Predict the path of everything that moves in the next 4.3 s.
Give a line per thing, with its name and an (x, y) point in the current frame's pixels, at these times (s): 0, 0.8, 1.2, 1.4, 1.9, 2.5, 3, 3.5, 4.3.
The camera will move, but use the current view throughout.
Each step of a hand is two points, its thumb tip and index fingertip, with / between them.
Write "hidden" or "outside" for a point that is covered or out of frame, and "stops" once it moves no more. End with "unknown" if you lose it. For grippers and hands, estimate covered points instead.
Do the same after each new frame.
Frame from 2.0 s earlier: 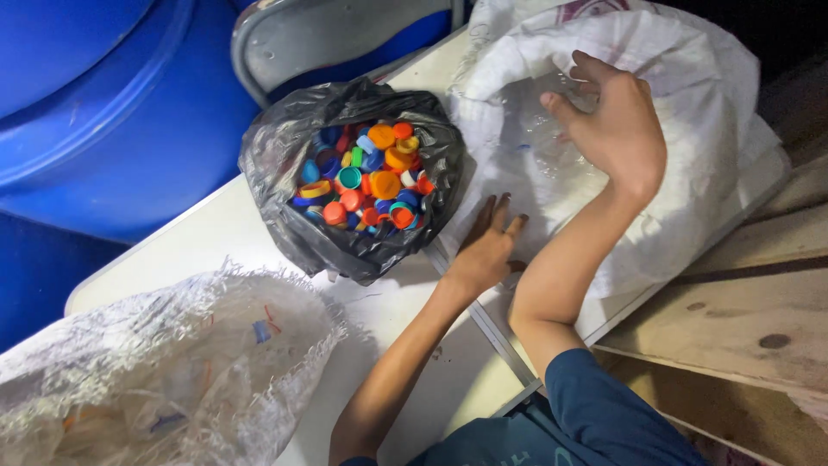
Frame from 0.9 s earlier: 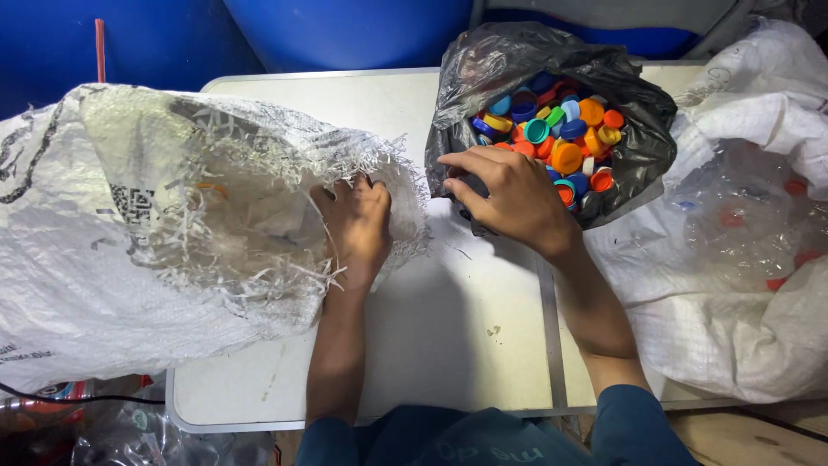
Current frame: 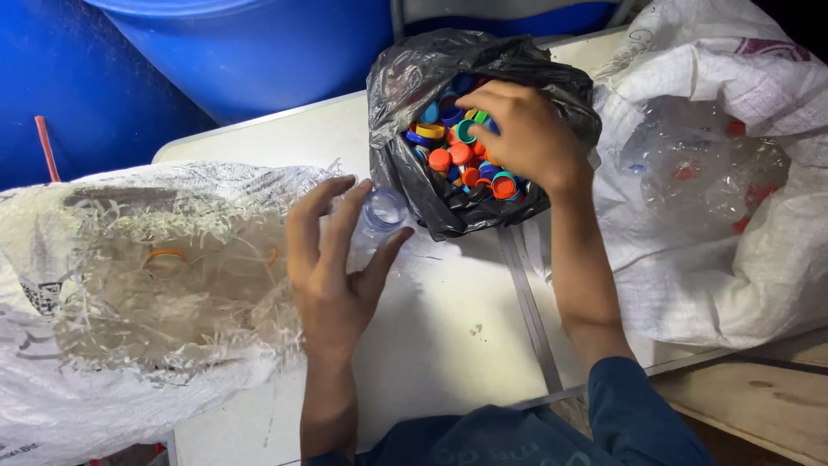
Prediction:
crumpled clear bottle with blue neck ring: (375, 243) (432, 246) (421, 251) (421, 243) (431, 236) (418, 219) (413, 222) (422, 256) (421, 270)
teal bottle cap: (468, 131) (439, 155) (443, 176) (446, 181) (453, 171) (453, 149) stops
light blue bottle cap: (496, 104) (496, 104) (496, 104) (496, 104) (496, 104) (496, 104) (506, 99) (451, 185) (448, 195)
left hand: (398, 229)/(365, 183) (441, 201)/(410, 165) (444, 212)/(422, 176) (457, 226)/(429, 179) (464, 215)/(432, 174) (437, 195)/(406, 167) (433, 195)/(406, 166) (451, 224)/(433, 185) (448, 225)/(448, 203)
right hand: (473, 122)/(462, 100) (459, 170)/(426, 139) (457, 189)/(435, 158) (456, 201)/(437, 163) (464, 189)/(445, 154) (513, 99)/(496, 87) (500, 117)/(499, 97) (460, 200)/(445, 171) (432, 177)/(461, 176)

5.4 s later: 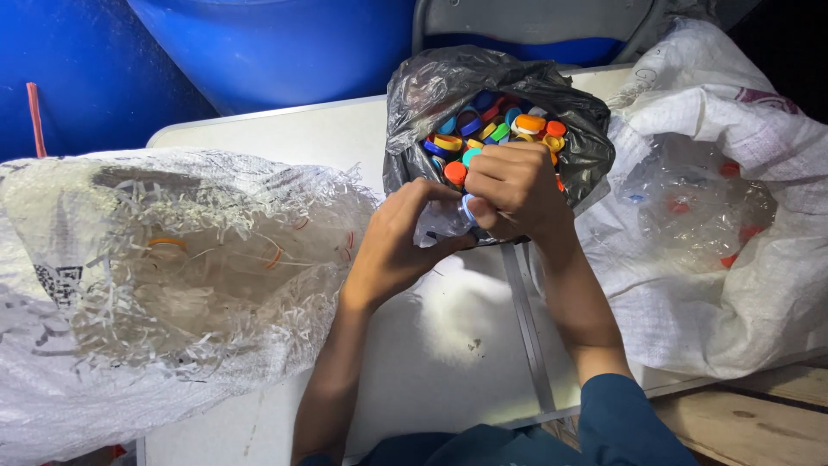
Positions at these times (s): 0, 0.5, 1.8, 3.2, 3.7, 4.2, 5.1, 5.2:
crumpled clear bottle with blue neck ring: (439, 227) (431, 229) (446, 171) (445, 178) (441, 182) (449, 228) (720, 246) (703, 236)
light blue bottle cap: (468, 207) (461, 203) (435, 220) (439, 219) (440, 216) (468, 191) (726, 209) (710, 201)
left hand: (474, 251)/(455, 203) (467, 235)/(445, 182) (443, 220)/(426, 195) (450, 220)/(434, 189) (449, 220)/(434, 189) (464, 231)/(437, 174) (619, 294)/(631, 261) (602, 287)/(615, 251)
right hand: (467, 202)/(488, 194) (452, 227)/(465, 178) (449, 233)/(452, 208) (460, 228)/(457, 206) (462, 226)/(457, 203) (459, 224)/(456, 171) (709, 211)/(725, 197) (698, 204)/(711, 196)

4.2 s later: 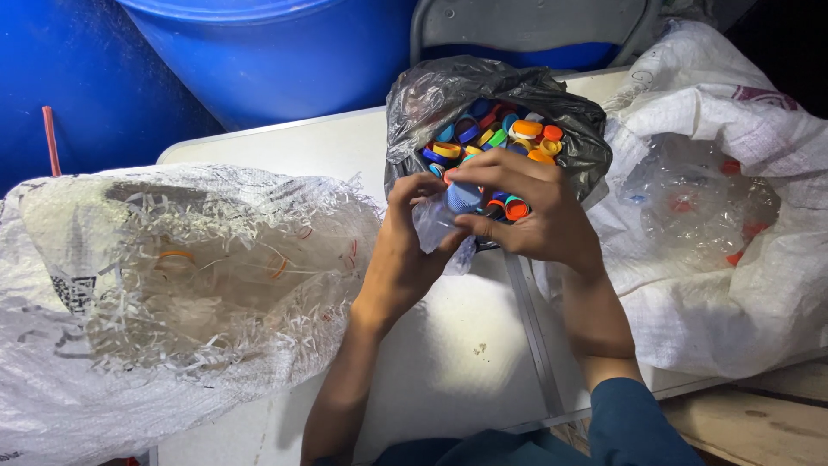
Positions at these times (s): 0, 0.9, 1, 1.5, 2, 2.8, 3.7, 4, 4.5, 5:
crumpled clear bottle with blue neck ring: (442, 233) (720, 241) (705, 231) (716, 238) stops
light blue bottle cap: (464, 195) (747, 201) (729, 194) (726, 196) stops
small clear bottle with red neck ring: hidden hidden hidden hidden hidden (362, 278) (475, 214) (485, 208) (443, 185) (444, 195)
left hand: (464, 234)/(434, 180) (628, 292)/(639, 258) (611, 285)/(623, 248) (582, 303)/(606, 261) (366, 308)/(358, 295) (337, 306)/(320, 270) (455, 283)/(436, 223) (496, 227)/(478, 171) (453, 199)/(430, 149) (466, 210)/(436, 159)
right hand: (457, 228)/(452, 176) (719, 204)/(735, 190) (708, 198)/(721, 189) (714, 156)/(736, 155) (432, 246)/(428, 228) (350, 282)/(340, 248) (493, 195)/(510, 179) (503, 192)/(507, 172) (479, 204)/(485, 198) (484, 193)/(481, 191)

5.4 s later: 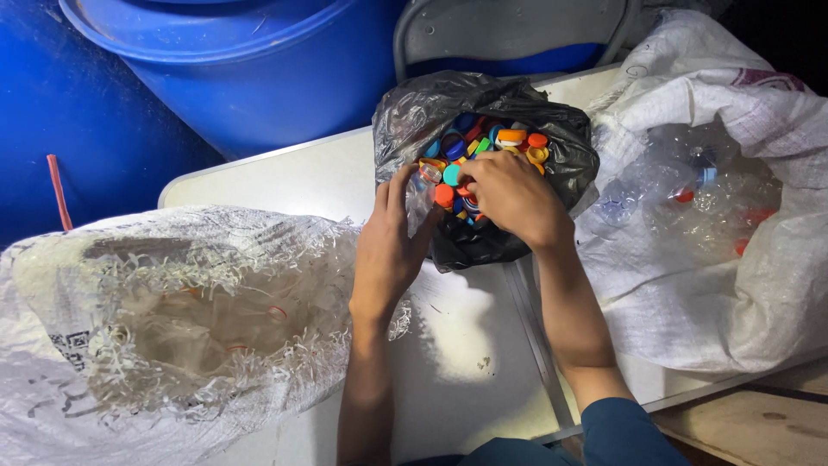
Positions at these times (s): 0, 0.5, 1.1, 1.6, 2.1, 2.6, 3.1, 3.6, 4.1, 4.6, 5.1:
small clear bottle with red neck ring: (419, 198) (422, 201) (425, 213) (452, 217) (458, 241) (455, 229) (449, 223) (454, 222) (455, 216) (451, 230) (428, 211)
red-orange bottle cap: hidden (440, 175) (439, 186) (466, 194) (483, 228) hidden hidden hidden (461, 194) (485, 202) (449, 181)
left hand: (441, 209)/(411, 162) (433, 208)/(415, 166) (431, 220)/(418, 178) (448, 243)/(438, 188) (473, 254)/(472, 211) (475, 248)/(461, 205) (465, 232)/(445, 186) (471, 231)/(449, 187) (472, 220)/(449, 176) (480, 246)/(467, 204) (452, 207)/(437, 177)
right hand: (476, 185)/(462, 180) (451, 176)/(433, 162) (448, 200)/(430, 168) (474, 214)/(468, 187) (487, 244)/(469, 209) (462, 193)/(482, 200) (455, 170)/(480, 188) (456, 175)/(478, 195) (458, 158)/(465, 180) (462, 198)/(484, 197) (492, 172)/(470, 168)

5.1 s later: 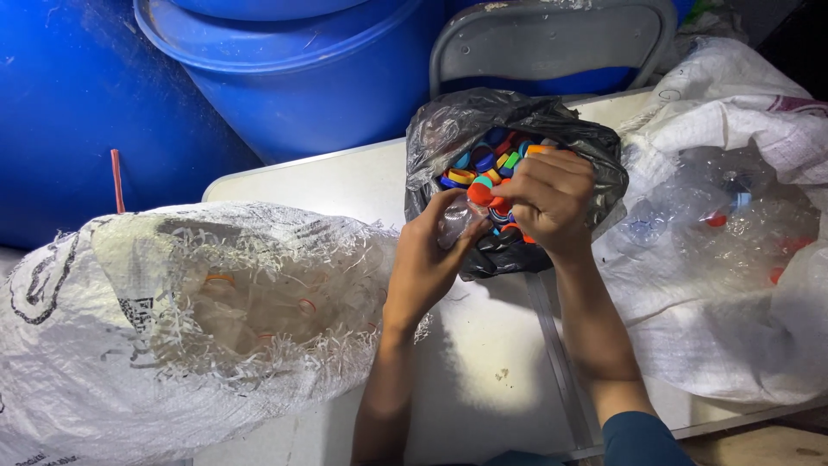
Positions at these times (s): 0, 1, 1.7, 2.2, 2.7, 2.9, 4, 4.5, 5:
small clear bottle with red neck ring: (457, 223) (553, 246) (657, 228) (664, 238) (672, 250) stops
red-orange bottle cap: (480, 194) (588, 218) (685, 198) (680, 204) (674, 209) stops
clear bottle with red neck ring: hidden hidden hidden hidden (371, 292) (371, 296) (409, 244) (419, 253) (456, 270)
red-orange bottle cap: hidden hidden hidden hidden hidden hidden (471, 214) (472, 209) (496, 218)
left hand: (481, 219)/(467, 191) (593, 263)/(552, 195) (658, 287)/(668, 256) (496, 305)/(491, 290) (336, 302)/(339, 268) (339, 297)/(345, 261) (393, 235)/(388, 185) (445, 226)/(405, 197) (477, 248)/(470, 201)
right hand: (521, 187)/(501, 183) (584, 237)/(586, 204) (687, 217)/(702, 192) (563, 233)/(568, 195) (408, 321)/(375, 298) (411, 317)/(393, 288) (484, 224)/(456, 208) (472, 218)/(461, 196) (504, 232)/(490, 210)

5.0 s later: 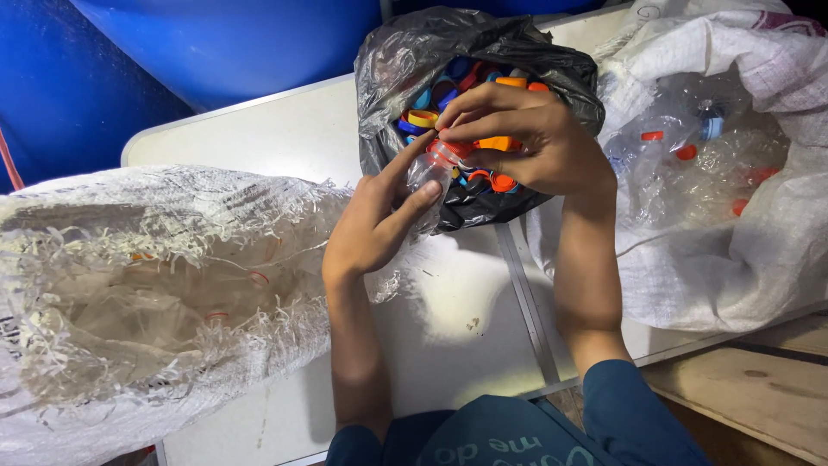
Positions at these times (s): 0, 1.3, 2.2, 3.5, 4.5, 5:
clear bottle with red neck ring: (414, 211) (429, 180) (433, 160) (403, 169) (394, 154) (392, 158)
red-orange bottle cap: (455, 146) (468, 114) (483, 104) (453, 138) hidden hidden
left hand: (437, 183)/(427, 129) (448, 161)/(439, 119) (461, 168)/(440, 117) (442, 177)/(410, 131) (428, 166)/(389, 126) (424, 166)/(387, 127)
right hand: (465, 164)/(448, 137) (476, 137)/(465, 99) (488, 123)/(479, 85) (463, 155)/(446, 113) (469, 169)/(448, 146) (468, 164)/(447, 150)

